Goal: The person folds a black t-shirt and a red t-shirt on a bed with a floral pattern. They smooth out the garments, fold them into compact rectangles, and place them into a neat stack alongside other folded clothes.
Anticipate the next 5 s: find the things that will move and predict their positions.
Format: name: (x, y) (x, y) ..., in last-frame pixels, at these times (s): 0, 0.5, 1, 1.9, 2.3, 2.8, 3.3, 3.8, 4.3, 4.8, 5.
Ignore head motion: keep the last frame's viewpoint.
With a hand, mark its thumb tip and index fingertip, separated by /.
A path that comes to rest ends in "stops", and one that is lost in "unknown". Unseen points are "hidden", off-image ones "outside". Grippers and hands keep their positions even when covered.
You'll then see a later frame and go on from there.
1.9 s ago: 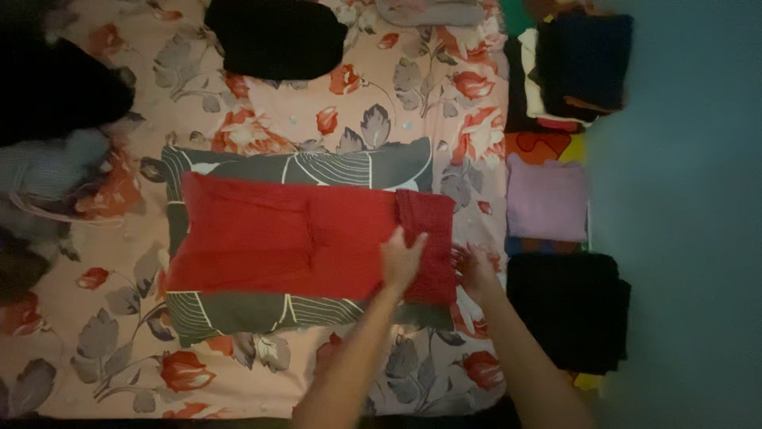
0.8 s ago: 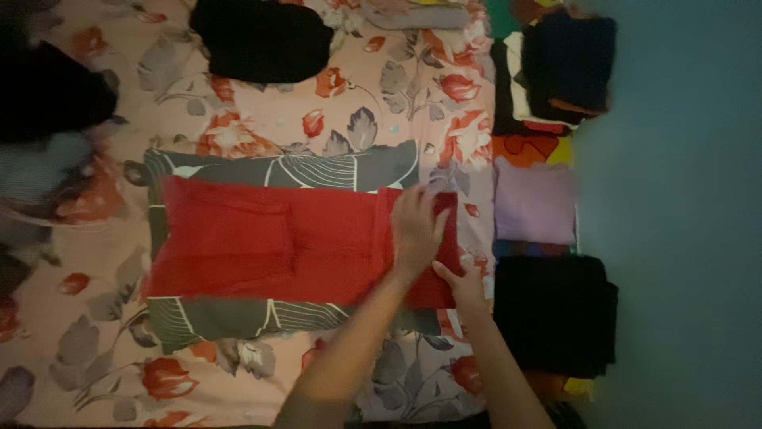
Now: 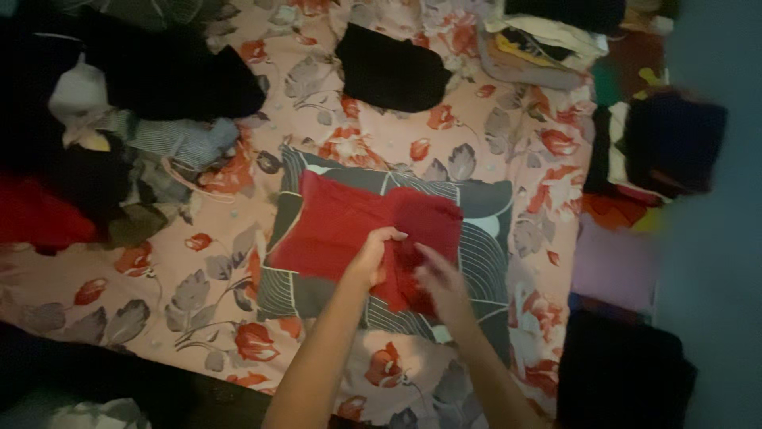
red Uniqlo t-shirt: (369, 242) (350, 232) (361, 228) (382, 237) (382, 235) (381, 237) (379, 241) (380, 241) (387, 239) (388, 233) (386, 242)
left hand: (396, 232)/(405, 239) (301, 201)/(314, 199) (321, 212)/(311, 198) (294, 225)/(305, 231) (319, 237)/(307, 237) (309, 239)/(300, 237) (282, 250)/(292, 258) (314, 256)/(308, 254) (346, 171)/(339, 174) (373, 208)/(369, 192) (393, 249)/(399, 220)
right hand: (422, 272)/(422, 249) (414, 257)/(411, 249) (404, 230)/(413, 226) (446, 274)/(441, 251) (402, 292)/(428, 270) (404, 299)/(406, 290) (407, 309)/(414, 301) (417, 301)/(423, 303) (447, 216)/(448, 217) (431, 224)/(446, 207) (400, 247)/(414, 221)

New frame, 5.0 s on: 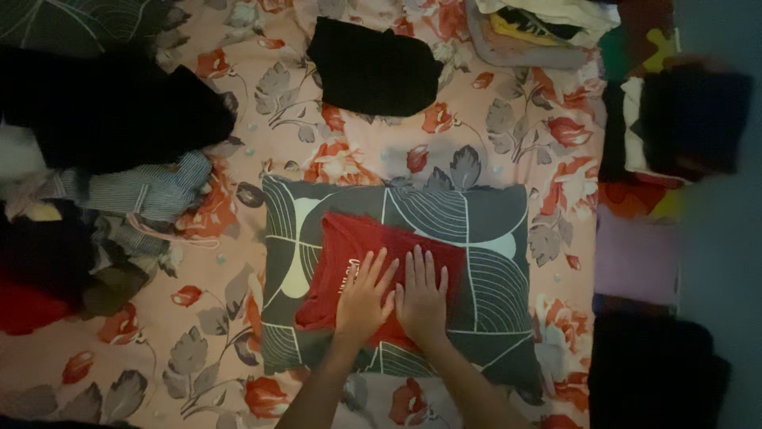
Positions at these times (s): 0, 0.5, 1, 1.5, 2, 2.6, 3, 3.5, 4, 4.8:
red Uniqlo t-shirt: (383, 281) (384, 280) (392, 283) (658, 313) (751, 243) (706, 247) (707, 247) outside outside (709, 282)
folded lilac shirt: (637, 257) (637, 257) (637, 257) (637, 257) hidden hidden hidden (592, 288) (541, 185) (644, 214)
left hand: (392, 289)/(395, 256) (343, 283)/(317, 253) (334, 278)/(346, 271) (563, 252)/(573, 248) (673, 212)/(664, 213) (643, 228)/(637, 215) (604, 230)/(606, 228) (646, 245)/(645, 245) (586, 187)/(582, 179) (699, 204)/(702, 203)
right hand: (399, 284)/(412, 253) (416, 288)/(449, 262) (432, 303)/(435, 280) (626, 338)/(620, 324) (688, 283)/(682, 268) (665, 286)/(654, 281) (709, 276)/(687, 272) outside outside (669, 279)/(661, 269)

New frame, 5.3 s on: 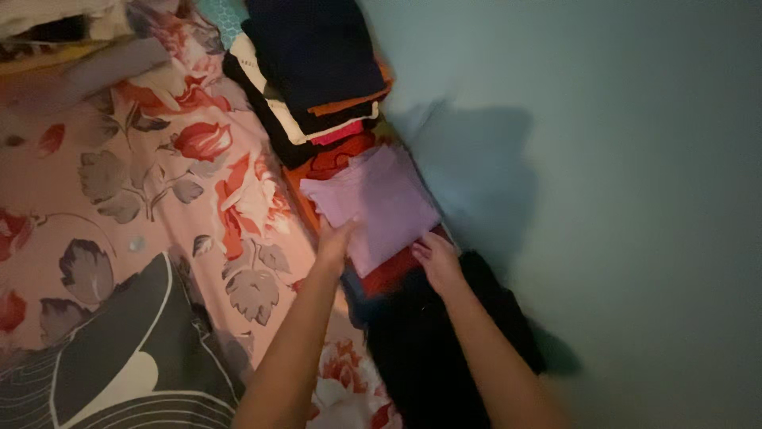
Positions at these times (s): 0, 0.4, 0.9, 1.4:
folded lilac shirt: (374, 207) (383, 222) (374, 252) (374, 252)
left hand: (355, 222)/(339, 207) (366, 238)/(326, 213) (404, 271)/(364, 217) (316, 402)/(293, 358)
right hand: (428, 235)/(424, 233) (428, 243)/(441, 239) (389, 231)/(401, 205) (340, 375)/(346, 347)

